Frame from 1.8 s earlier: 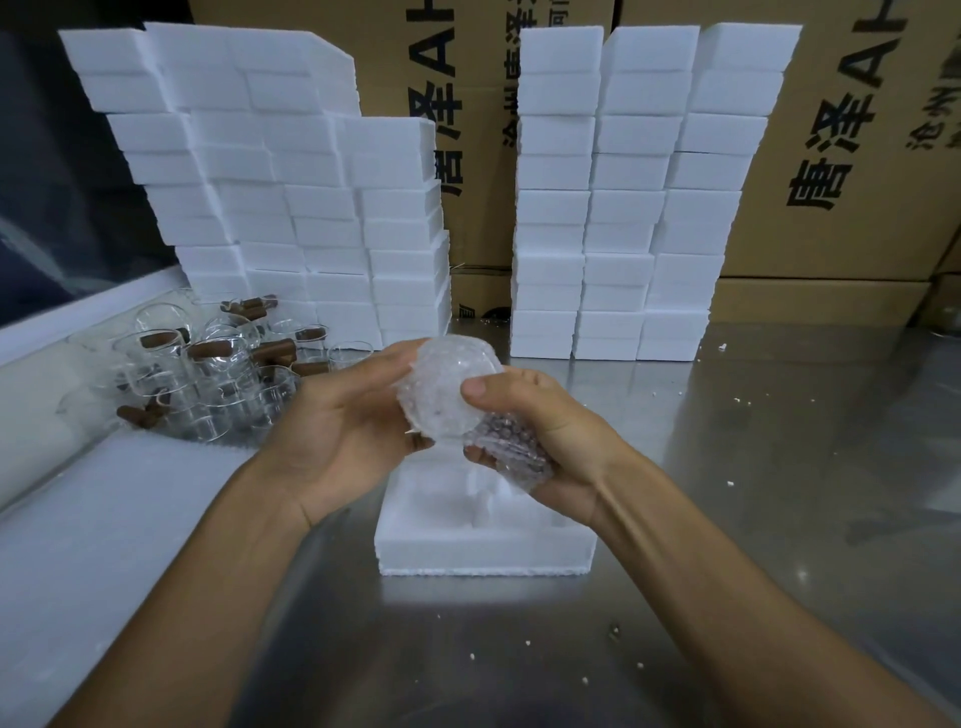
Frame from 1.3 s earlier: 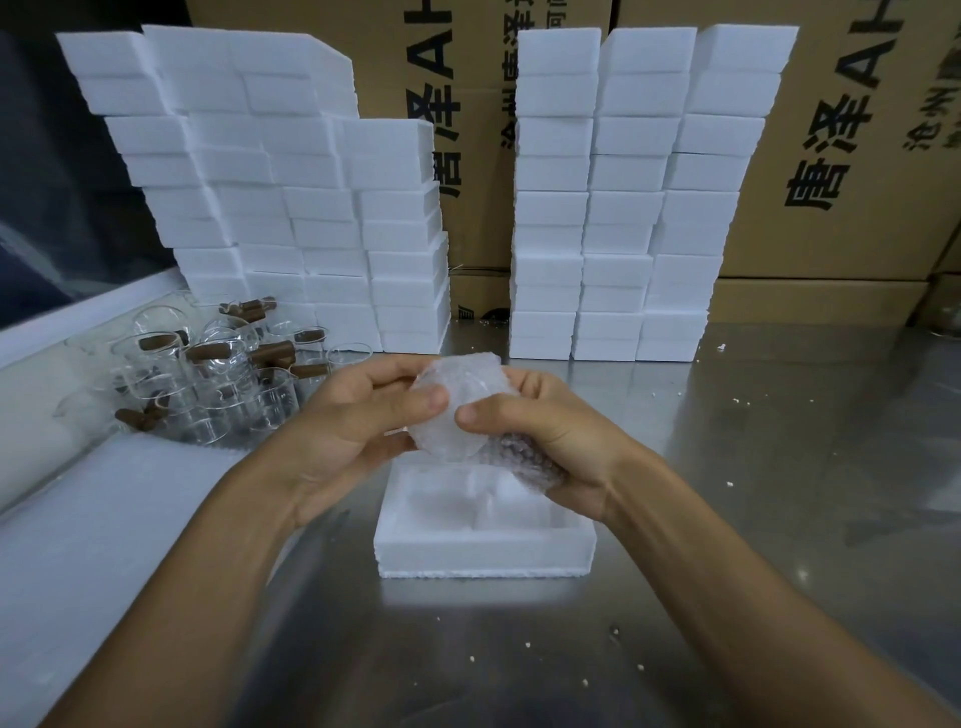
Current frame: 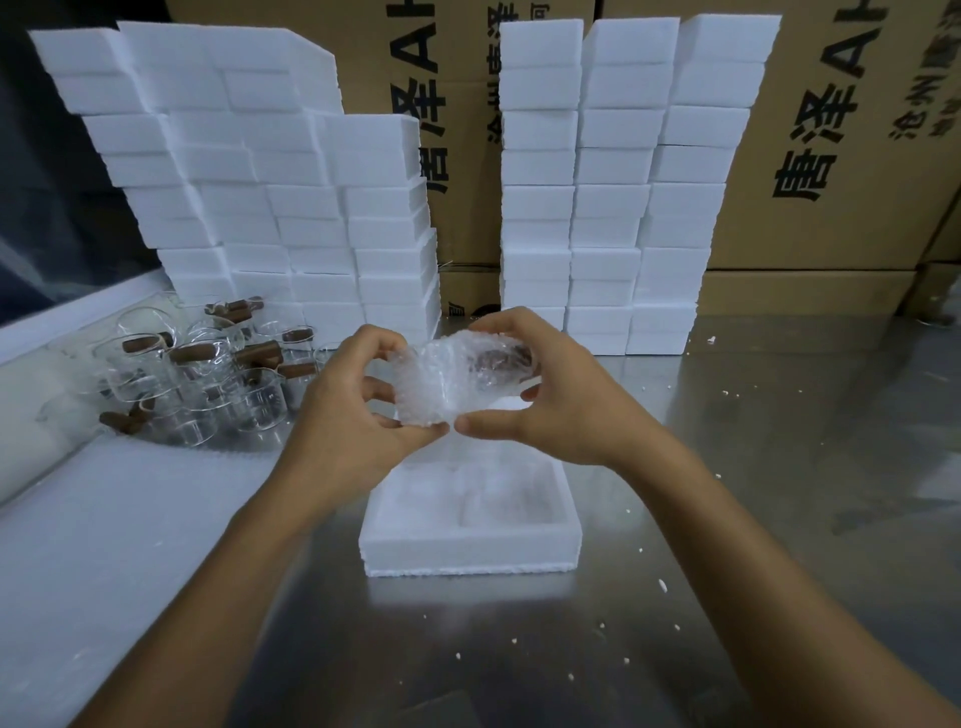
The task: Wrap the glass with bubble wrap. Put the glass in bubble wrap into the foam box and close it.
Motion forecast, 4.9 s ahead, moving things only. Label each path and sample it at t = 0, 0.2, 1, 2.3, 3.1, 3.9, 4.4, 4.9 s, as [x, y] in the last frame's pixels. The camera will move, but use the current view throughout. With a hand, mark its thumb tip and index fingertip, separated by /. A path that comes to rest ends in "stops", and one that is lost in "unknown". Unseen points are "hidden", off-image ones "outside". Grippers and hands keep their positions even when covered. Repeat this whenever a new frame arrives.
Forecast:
bubble-wrapped glass cup with wooden handle: [451, 377] [448, 385] [452, 401] [448, 473] [447, 477] hidden hidden hidden
white foam box lid: [478, 428] [478, 428] [478, 428] [478, 428] [478, 428] [466, 436] [475, 459] [471, 472]
left hand: [454, 427]/[417, 357] [449, 438]/[419, 375] [447, 442]/[431, 355] [471, 499]/[435, 454] [398, 392]/[387, 395] [430, 412]/[403, 398] [442, 423]/[403, 423] [435, 429]/[415, 421]
right hand: [454, 427]/[469, 331] [470, 395]/[474, 347] [487, 396]/[472, 367] [502, 481]/[494, 470] [511, 399]/[537, 388] [515, 358]/[545, 395] [512, 401]/[543, 422] [501, 415]/[535, 428]

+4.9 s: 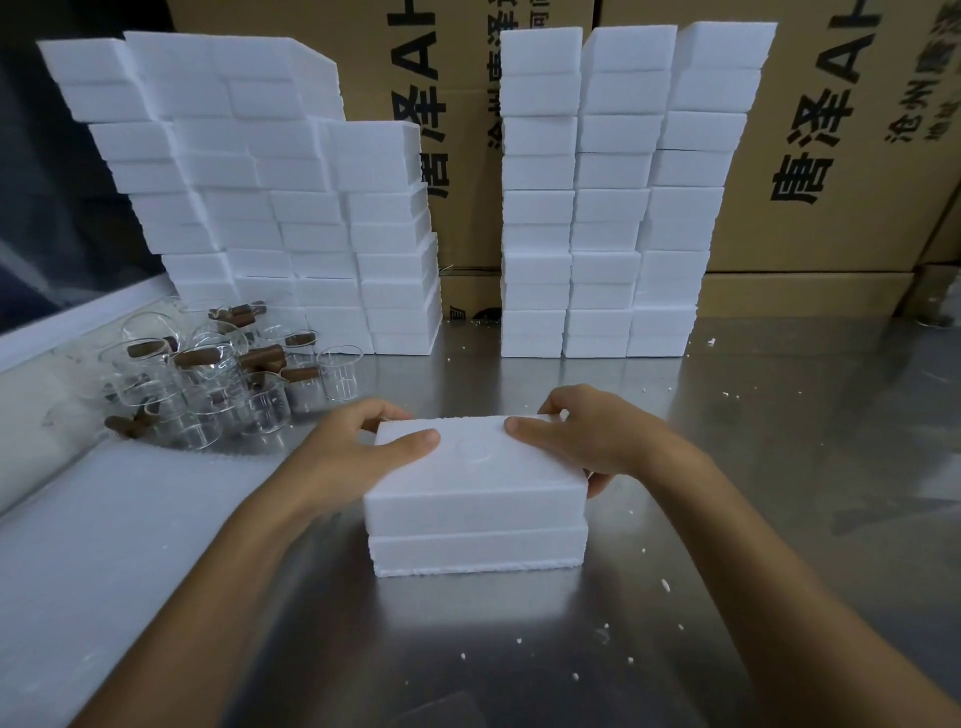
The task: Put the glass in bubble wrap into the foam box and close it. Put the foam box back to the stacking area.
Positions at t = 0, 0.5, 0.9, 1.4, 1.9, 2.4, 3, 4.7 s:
white foam box base: [478, 549] [477, 552] [473, 527] [473, 525] [489, 519] [469, 430] [466, 357] [470, 341]
white foam box lid: [476, 473] [471, 474] [466, 455] [472, 454] [490, 444] [466, 369] [463, 315] [471, 302]
white foam box base: [377, 174] [377, 174] [377, 174] [377, 174] [377, 174] [377, 174] [377, 174] [358, 159]
white foam box lid: [374, 140] [374, 140] [374, 140] [374, 140] [374, 140] [374, 140] [374, 140] [354, 122]
left hand: [439, 431]/[418, 424] [408, 549]/[434, 424] [412, 529]/[418, 405] [416, 517]/[426, 416] [433, 472]/[419, 390] [453, 491]/[445, 417] [457, 483]/[462, 468] [458, 467]/[463, 472]
right hand: [504, 417]/[537, 430] [535, 540]/[507, 421] [524, 519]/[503, 401] [515, 516]/[518, 394] [513, 522]/[501, 433] [495, 421]/[465, 360] [480, 349]/[468, 310] [391, 180]/[385, 114]

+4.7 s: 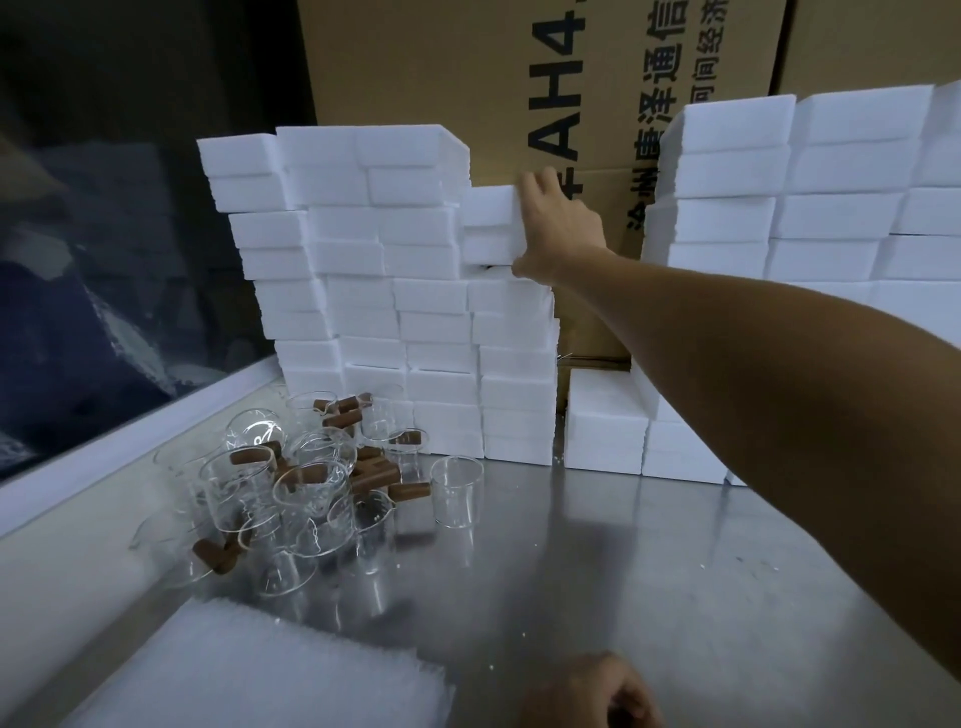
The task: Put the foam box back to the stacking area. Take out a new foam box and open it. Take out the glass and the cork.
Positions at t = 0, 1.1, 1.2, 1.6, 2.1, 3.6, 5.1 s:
white foam box base: [495, 246] outside outside outside outside stops
white foam box lid: [494, 207] [712, 684] [711, 676] [716, 664] [833, 694] outside outside
glass cup with wooden handle: [456, 492] [456, 492] [456, 492] [456, 492] [456, 492] [456, 492] [804, 602]
left hand: [641, 686]/[639, 685] [600, 659]/[555, 587] [613, 662]/[553, 586] [607, 643]/[550, 611] [636, 674]/[669, 630] [639, 712]/[631, 717] [597, 658]/[605, 670]
right hand: [526, 268]/[529, 198] outside/[802, 627] outside/[807, 613] outside/[803, 635] [890, 711]/[806, 622] [774, 707]/[788, 676] [783, 624]/[831, 615]

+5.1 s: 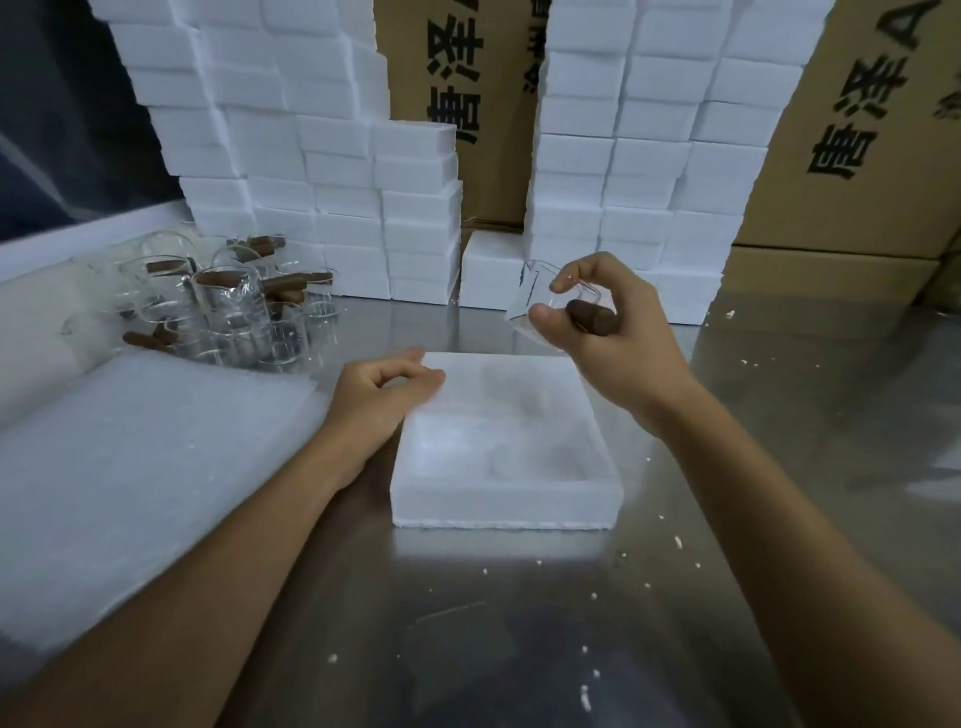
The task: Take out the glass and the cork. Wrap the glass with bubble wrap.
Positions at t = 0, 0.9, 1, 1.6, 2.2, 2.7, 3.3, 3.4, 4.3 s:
glass cup with wooden handle: [550, 302] [519, 322] [519, 333] [531, 355] [540, 352] [547, 332] [538, 308] [528, 277] [549, 351]
bubble wrap sheet: [135, 473] [135, 473] [135, 473] [186, 469] [204, 420] [382, 338] [377, 351] [402, 335] [537, 371]
left hand: [443, 377]/[446, 379] [533, 340]/[490, 293] [546, 355]/[499, 302] [288, 374]/[212, 382] [267, 311]/[276, 312] [367, 317]/[413, 335] [371, 358]/[405, 326] [381, 363]/[426, 302] [483, 405]/[562, 273]
right hand: [533, 311]/[556, 298] [523, 339]/[516, 274] [540, 341]/[521, 272] [518, 339]/[500, 278] [527, 333]/[521, 278] [532, 310]/[532, 257] [540, 262]/[522, 278] [547, 236]/[499, 282] [524, 327]/[553, 283]

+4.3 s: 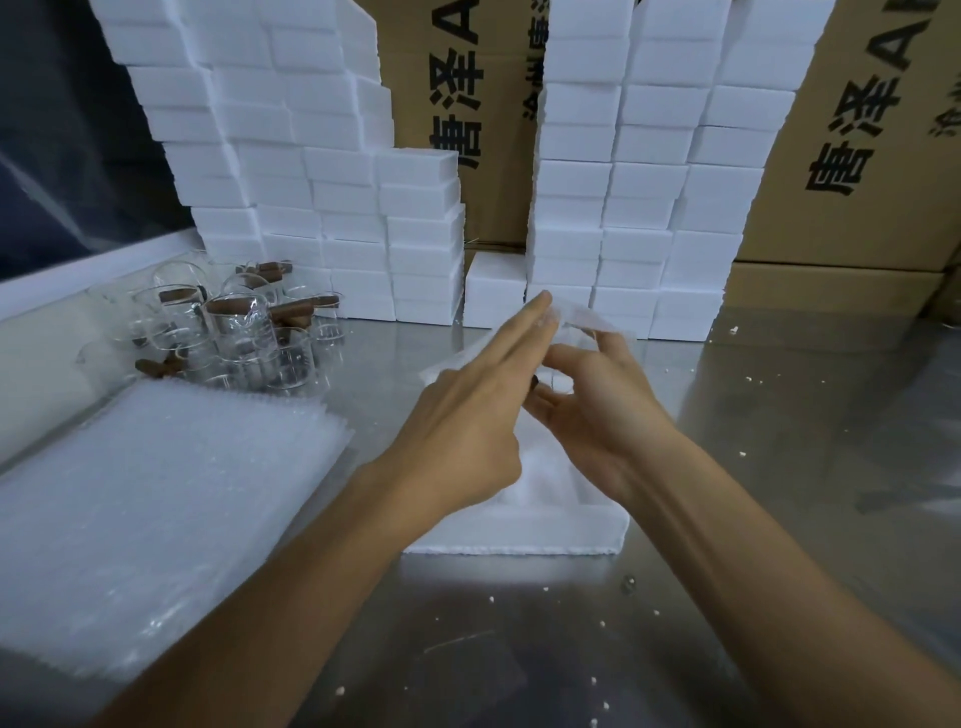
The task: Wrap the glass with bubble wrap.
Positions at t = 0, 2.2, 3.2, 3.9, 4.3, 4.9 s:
glass cup with wooden handle: [553, 375] [430, 392] [510, 367] [496, 375] [485, 384] [482, 392]
bubble wrap sheet: [541, 398] [514, 379] [565, 306] [540, 304] [510, 335] [489, 379]
left hand: [488, 431]/[564, 300] [443, 342]/[468, 337] [511, 358]/[506, 332] [507, 329]/[510, 329] [448, 320]/[462, 332] [435, 309]/[456, 309]
right hand: [528, 353]/[555, 308] [529, 364]/[518, 330] [554, 321]/[563, 327] [539, 332]/[549, 345] [540, 335]/[581, 319] [530, 334]/[577, 409]

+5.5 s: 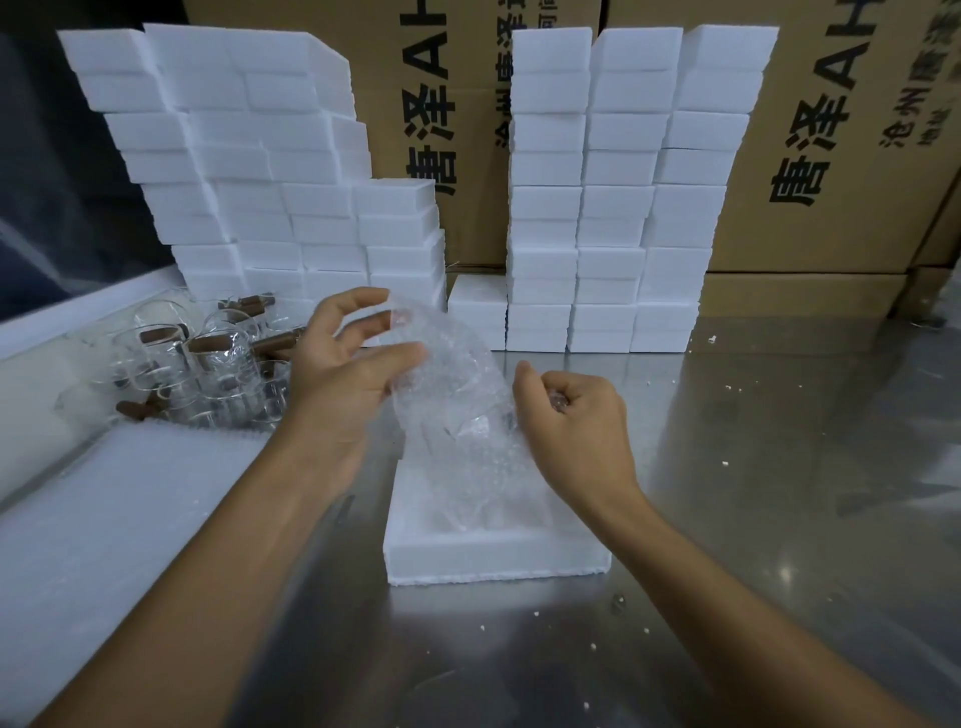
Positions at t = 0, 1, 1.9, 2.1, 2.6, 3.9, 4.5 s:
glass cup with wooden handle: [473, 420] [516, 406] [492, 388] [486, 387] [472, 393] [494, 397] [503, 411]
bubble wrap sheet: [463, 413] [514, 391] [494, 377] [487, 379] [469, 388] [494, 397] [503, 411]
left hand: [425, 356]/[393, 301] [563, 451]/[527, 388] [530, 398]/[488, 371] [513, 417]/[479, 355] [528, 411]/[455, 361] [458, 361]/[484, 363] [484, 396]/[497, 381]
right hand: [522, 363]/[560, 428] [583, 342]/[599, 403] [526, 330]/[538, 378] [502, 361]/[506, 355] [470, 373]/[484, 433] [470, 402]/[469, 387] [487, 409]/[458, 385]

